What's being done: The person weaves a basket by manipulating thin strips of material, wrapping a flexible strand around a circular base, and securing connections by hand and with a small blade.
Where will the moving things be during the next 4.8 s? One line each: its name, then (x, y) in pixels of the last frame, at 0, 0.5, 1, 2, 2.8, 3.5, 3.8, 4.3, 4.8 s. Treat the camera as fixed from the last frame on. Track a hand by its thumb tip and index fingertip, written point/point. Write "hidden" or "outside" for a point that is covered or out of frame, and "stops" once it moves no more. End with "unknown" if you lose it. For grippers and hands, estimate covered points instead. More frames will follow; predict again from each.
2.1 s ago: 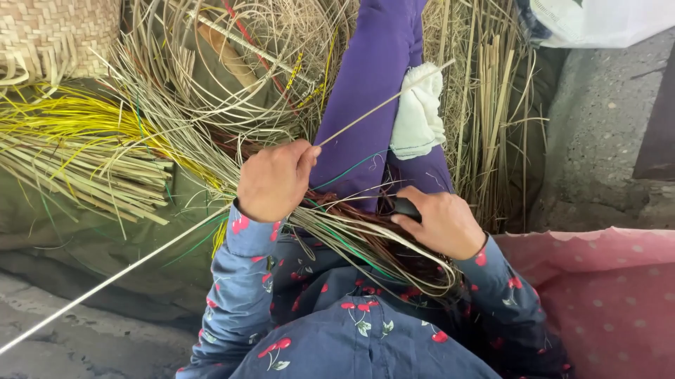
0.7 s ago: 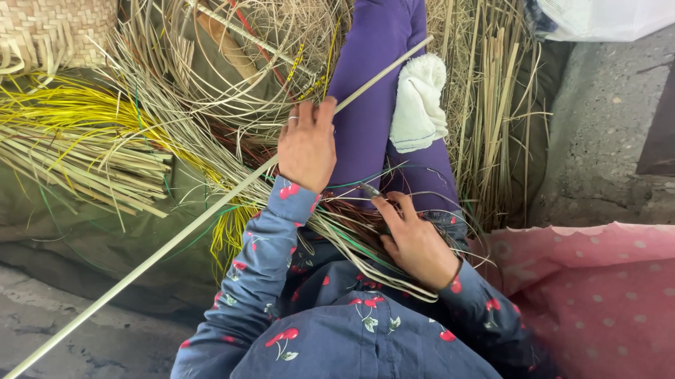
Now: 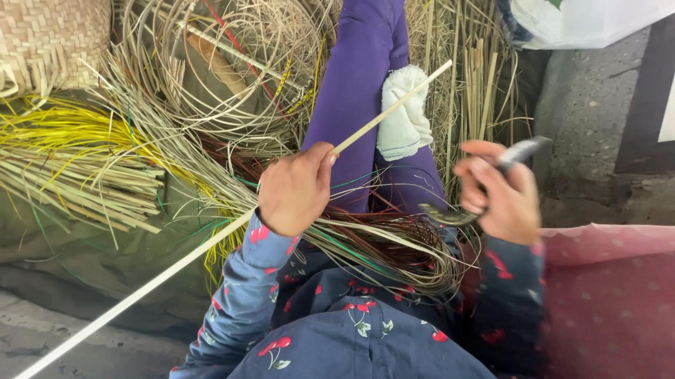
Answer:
long pale cane strip: (241, 221) (247, 226) (240, 275) (240, 241) (245, 256) (246, 251) (249, 248) (245, 244) (247, 251)
curved black-handled knife: (494, 177) (445, 155) (402, 143) (386, 145) (381, 163) (382, 164) (387, 165) (390, 165) (402, 182)
left hand: (329, 160)/(331, 157) (339, 167)/(339, 167) (355, 168)/(353, 167) (371, 131)/(375, 143) (377, 146)/(375, 155) (370, 149)/(378, 149) (378, 149)/(379, 165) (380, 155)/(375, 161) (379, 148)/(383, 147)
right hand: (475, 164)/(464, 147) (439, 126)/(424, 142) (390, 115)/(384, 120) (384, 142)/(385, 123) (379, 157)/(381, 131) (379, 161)/(383, 129) (383, 164)/(390, 132) (382, 168)/(385, 141) (411, 149)/(411, 126)

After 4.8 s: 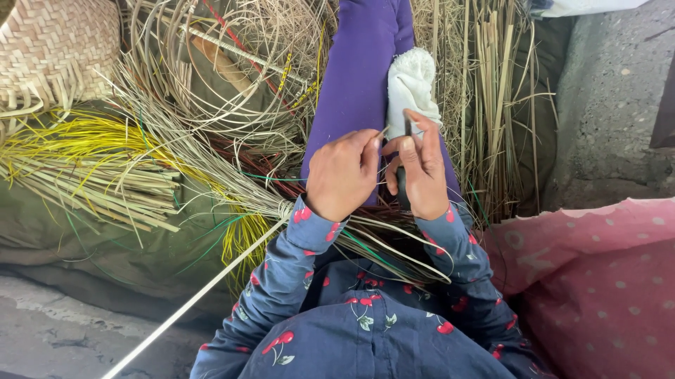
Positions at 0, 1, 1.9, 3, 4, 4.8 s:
long pale cane strip: (249, 251) (254, 260) (269, 230) (242, 246) (232, 270) (228, 263)
curved black-handled knife: (403, 174) (393, 155) (434, 146) (418, 161) (431, 159) (425, 163)
left hand: (375, 141)/(381, 138) (385, 151)/(390, 156) (433, 129)/(446, 126) (419, 119)/(408, 125) (394, 165)/(389, 169) (316, 115)/(316, 95)
right hand: (410, 140)/(409, 115) (398, 156)/(407, 132) (438, 148)/(471, 113) (427, 127)/(422, 130) (439, 128)/(429, 131) (436, 126)/(442, 135)

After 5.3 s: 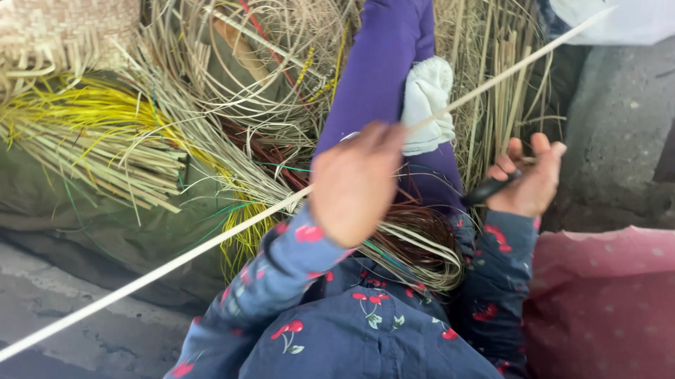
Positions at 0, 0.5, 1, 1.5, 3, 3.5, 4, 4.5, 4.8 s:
long pale cane strip: (295, 197) (308, 220) (376, 129) (402, 170) (380, 111) (583, 147) (456, 146) (431, 147) (436, 144)
curved black-handled knife: (496, 184) (499, 173) (502, 162) (535, 180) (487, 144) (415, 72) (410, 74) (390, 20) (384, 72)
left hand: (396, 144)/(407, 136) (486, 175)/(487, 184) (351, 134)/(349, 130) (142, 136)/(98, 142) (173, 52)/(162, 37) (387, 98)/(391, 94) (371, 112)/(379, 119) (359, 125)/(368, 112) (345, 109)/(348, 96)
right hand: (552, 141)/(530, 141) (553, 127)/(540, 140) (574, 129)/(555, 130) (527, 183)/(557, 193) (483, 117)/(476, 87) (388, 95)/(372, 63) (363, 102)/(337, 98) (344, 57)/(309, 28) (346, 111)/(296, 70)

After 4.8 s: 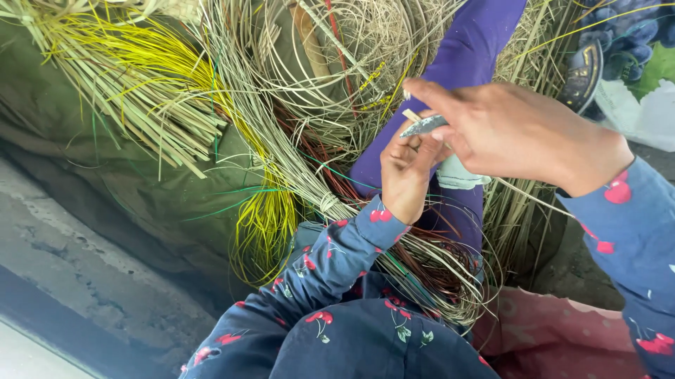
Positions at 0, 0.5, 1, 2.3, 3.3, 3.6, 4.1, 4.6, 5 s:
long pale cane strip: (517, 191) (513, 194) (514, 216) (531, 182) (460, 135) (571, 196) (579, 174) (515, 181) (498, 190)
curved black-handled knife: (501, 114) (499, 117) (502, 129) (515, 119) (533, 117) (547, 118) (520, 115) (463, 118) (458, 121)
left hand: (435, 133)/(439, 122) (426, 143)/(451, 137) (422, 149)/(444, 149) (438, 143)/(441, 147) (445, 138)/(456, 132) (453, 139)/(457, 128) (441, 128)/(445, 120) (402, 127)/(413, 126) (411, 137)/(430, 158)
right hand: (447, 137)/(412, 85) (451, 137)/(421, 128) (453, 154)/(433, 148) (463, 133)/(427, 122) (494, 124)/(427, 101) (493, 131)/(452, 114) (465, 131)/(427, 107) (421, 128)/(395, 105) (427, 139)/(390, 116)

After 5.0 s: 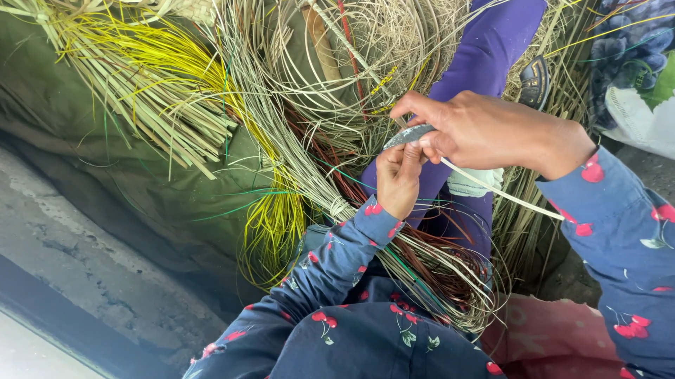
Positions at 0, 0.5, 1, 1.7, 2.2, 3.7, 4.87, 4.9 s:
long pale cane strip: (502, 194) (508, 195) (502, 198) (531, 204) (508, 206) (509, 199) (506, 216) (506, 216)
curved black-handled knife: (464, 124) (460, 128) (470, 133) (489, 124) (483, 124) hidden (474, 117) (478, 114)
left hand: (417, 139)/(435, 160) (419, 142)/(438, 162) (418, 144)/(427, 157) (420, 146)/(439, 149) (429, 154)/(442, 166) (414, 150)/(430, 145) (403, 141)/(415, 166) (405, 143)/(420, 157)
right hand: (433, 141)/(396, 118) (427, 145)/(408, 137) (428, 144)/(390, 122) (451, 146)/(406, 123) (440, 137)/(396, 120) (460, 38)/(462, 43) (405, 133)/(378, 130) (406, 131)/(380, 127)

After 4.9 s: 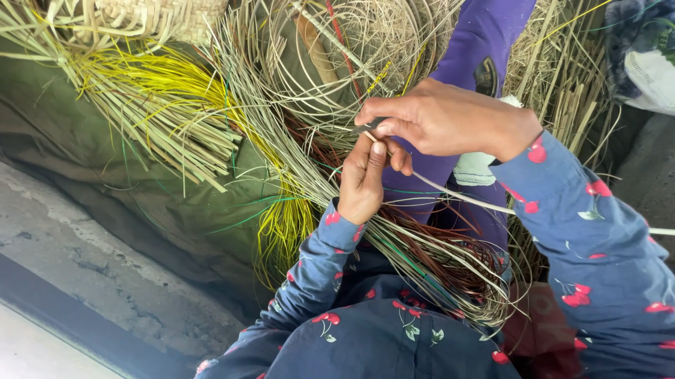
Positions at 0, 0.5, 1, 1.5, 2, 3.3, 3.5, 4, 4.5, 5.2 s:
long pale cane strip: (490, 206) (484, 141) (512, 165) (474, 267) (552, 323) (613, 307) (606, 304) (570, 205) (521, 183) (527, 153)
curved black-handled knife: (427, 112) (435, 210) (502, 217) stops
left hand: (381, 143)/(400, 155) (236, 91)/(238, 89) (207, 110)/(210, 88) (264, 72)/(274, 52) (484, 53)/(527, 30) (595, 111)/outside (597, 118)/(640, 96) outside outside outside
right hand: (380, 132)/(356, 130) (434, 217)/(411, 200) outside outside outside outside/(651, 107) outside/(646, 128) outside/(634, 91) (588, 115)/(569, 115) (521, 140)/(527, 126)

